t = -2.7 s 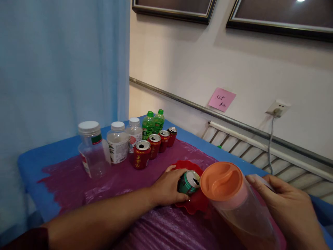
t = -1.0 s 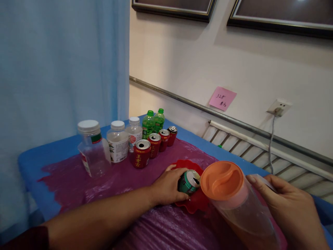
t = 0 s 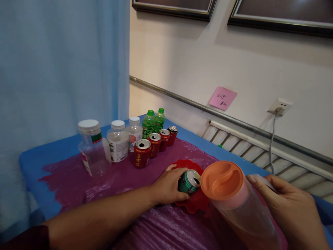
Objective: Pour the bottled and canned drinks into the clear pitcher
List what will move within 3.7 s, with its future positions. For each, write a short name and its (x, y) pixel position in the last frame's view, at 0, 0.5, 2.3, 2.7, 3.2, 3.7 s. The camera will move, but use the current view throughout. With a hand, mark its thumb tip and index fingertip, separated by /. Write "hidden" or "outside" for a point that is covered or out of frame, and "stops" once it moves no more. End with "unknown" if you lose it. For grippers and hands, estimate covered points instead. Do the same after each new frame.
green drink can: (189, 182) (189, 182) (191, 181) (193, 181) (200, 181) (205, 181)
clear pitcher with orange lid: (239, 206) (237, 205) (232, 185) (233, 183) (239, 186) (240, 184)
left hand: (190, 203)/(194, 175) (190, 202)/(194, 176) (185, 199)/(190, 173) (183, 197)/(189, 172) (185, 194)/(194, 174) (189, 194)/(195, 172)
right hand: (247, 177)/(254, 190) (248, 176)/(256, 191) (264, 166)/(265, 180) (269, 166)/(269, 178) (279, 176)/(279, 181) (291, 171)/(283, 177)

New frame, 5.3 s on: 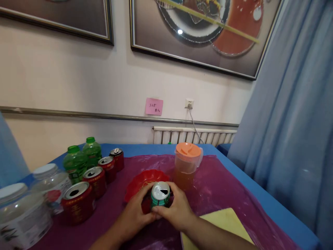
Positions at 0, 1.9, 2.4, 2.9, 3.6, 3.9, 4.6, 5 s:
green drink can: (160, 197) (212, 163) stops
red can with gold lettering: (79, 203) (79, 203) (79, 203) (79, 203) (78, 207) (82, 211) (159, 182) (154, 182)
left hand: (159, 214)/(158, 184) (150, 197)/(152, 185) (143, 191)/(145, 183) (116, 193)/(116, 180) (87, 202)/(60, 197) (96, 207)/(71, 202) (161, 191)/(161, 171) (154, 194)/(158, 170)
right hand: (155, 210)/(159, 187) outside outside outside outside outside (152, 199)/(163, 175) (153, 199)/(160, 177)

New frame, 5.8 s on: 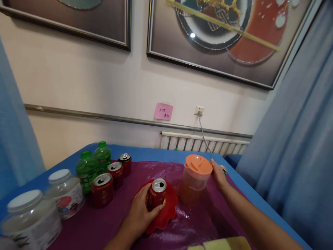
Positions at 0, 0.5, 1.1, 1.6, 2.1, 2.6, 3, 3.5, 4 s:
clear pitcher with orange lid: (195, 181) (193, 180) (197, 187) (193, 188) stops
red can with gold lettering: (157, 194) (155, 196) (157, 200) (159, 202) stops
left hand: (160, 203)/(155, 183) (158, 205)/(154, 185) (160, 213)/(157, 189) (160, 217)/(158, 191) (160, 218)/(158, 191) (161, 219)/(157, 191) stops
right hand: (211, 159)/(206, 165) (205, 156)/(208, 167) (198, 157)/(210, 166) (192, 159)/(205, 167) (191, 160)/(204, 168) stops

